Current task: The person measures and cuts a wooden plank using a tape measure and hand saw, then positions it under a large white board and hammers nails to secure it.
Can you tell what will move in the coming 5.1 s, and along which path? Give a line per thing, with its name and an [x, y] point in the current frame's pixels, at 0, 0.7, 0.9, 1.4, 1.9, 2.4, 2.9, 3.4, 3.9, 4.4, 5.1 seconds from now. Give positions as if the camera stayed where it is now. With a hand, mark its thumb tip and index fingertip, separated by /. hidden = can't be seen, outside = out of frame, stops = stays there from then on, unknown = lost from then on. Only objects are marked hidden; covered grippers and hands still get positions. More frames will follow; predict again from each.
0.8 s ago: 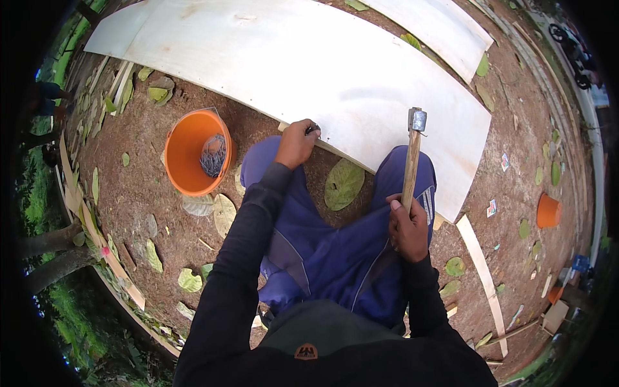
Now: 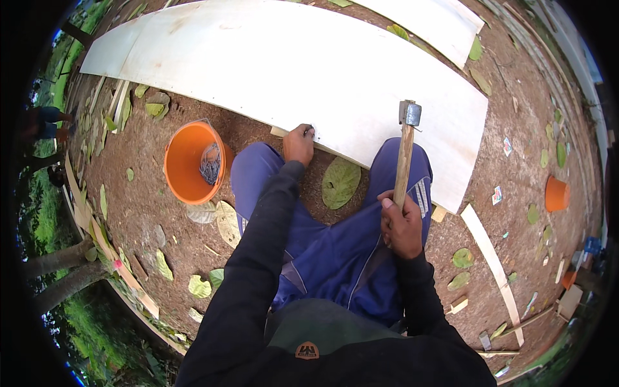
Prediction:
hatchet with wooden handle: [405, 155] [473, 213] [464, 209] [441, 181] [368, 146] [333, 139] [334, 135] [340, 141] [344, 147] [334, 137] [333, 143]
right hand: [386, 201]/[381, 200] [443, 237]/[436, 237] [443, 230]/[435, 232] [436, 224]/[434, 216] [376, 186]/[379, 181] [346, 169]/[354, 167] [348, 167]/[359, 168] [351, 170]/[362, 175] [354, 176]/[364, 183] [349, 167]/[358, 169] [350, 168]/[361, 169]

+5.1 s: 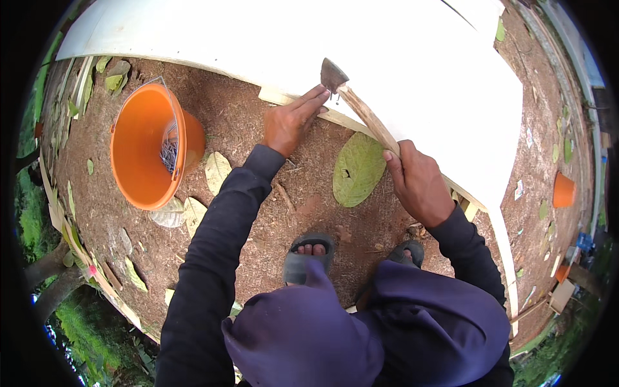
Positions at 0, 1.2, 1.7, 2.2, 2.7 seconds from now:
hatchet with wooden handle: [362, 110] [376, 101] [382, 139] [396, 70] [396, 102]
left hand: [320, 107]/[328, 92] [317, 106]/[325, 91] [306, 51]/[298, 42] [298, 45]/[292, 42] [350, 121]/[343, 134]
right hand: [390, 151]/[402, 153] [390, 156]/[402, 163] [388, 177]/[399, 182] [401, 136]/[405, 139] [406, 154]/[410, 162]

